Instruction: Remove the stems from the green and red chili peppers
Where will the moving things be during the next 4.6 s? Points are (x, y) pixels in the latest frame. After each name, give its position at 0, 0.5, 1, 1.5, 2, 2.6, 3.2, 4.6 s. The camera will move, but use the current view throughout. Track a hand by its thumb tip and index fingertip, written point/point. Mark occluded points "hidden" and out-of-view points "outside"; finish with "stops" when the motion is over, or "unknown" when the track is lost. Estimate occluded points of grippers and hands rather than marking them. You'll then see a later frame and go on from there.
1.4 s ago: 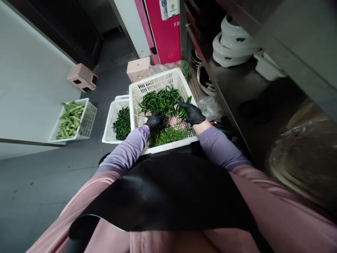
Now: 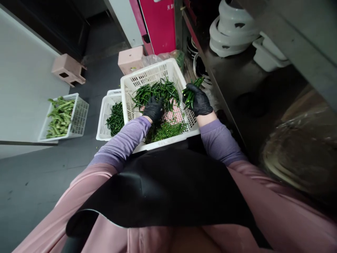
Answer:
bunch of green chili peppers: (190, 95) (187, 99) (164, 130) (134, 118) (139, 124) hidden hidden hidden
left hand: (164, 111)/(165, 105) (178, 124)/(174, 125) (165, 131)/(166, 128) (136, 132)/(137, 131) (138, 126)/(136, 130) (148, 140)/(151, 139) (162, 130)/(167, 129) (164, 120)/(165, 125)
right hand: (182, 83)/(186, 90) (178, 89)/(181, 93) (154, 129)/(159, 127) (125, 113)/(126, 113) (130, 117)/(131, 118) unknown

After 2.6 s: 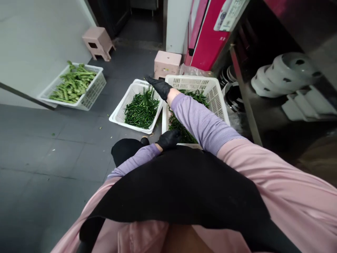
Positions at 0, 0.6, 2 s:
left hand: (181, 136)/(181, 137) (188, 133)/(190, 133) (200, 124)/(200, 129)

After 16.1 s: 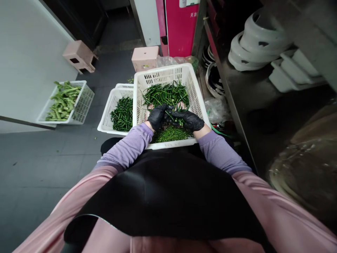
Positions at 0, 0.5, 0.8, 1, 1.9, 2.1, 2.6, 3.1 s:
bunch of green chili peppers: (179, 118) (196, 104) (194, 105) (181, 112) (179, 119) (178, 120) (182, 113) (181, 110)
left hand: (168, 102)/(172, 107) (177, 116)/(176, 114) unknown
right hand: (169, 114)/(172, 114) (187, 97)/(190, 98) (186, 102)/(189, 102) (173, 108)/(177, 108) unknown

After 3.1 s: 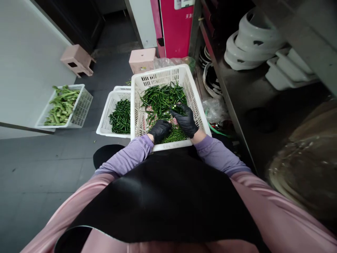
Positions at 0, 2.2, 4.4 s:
left hand: (177, 120)/(171, 131) (173, 118)/(166, 122) (172, 112)/(169, 115)

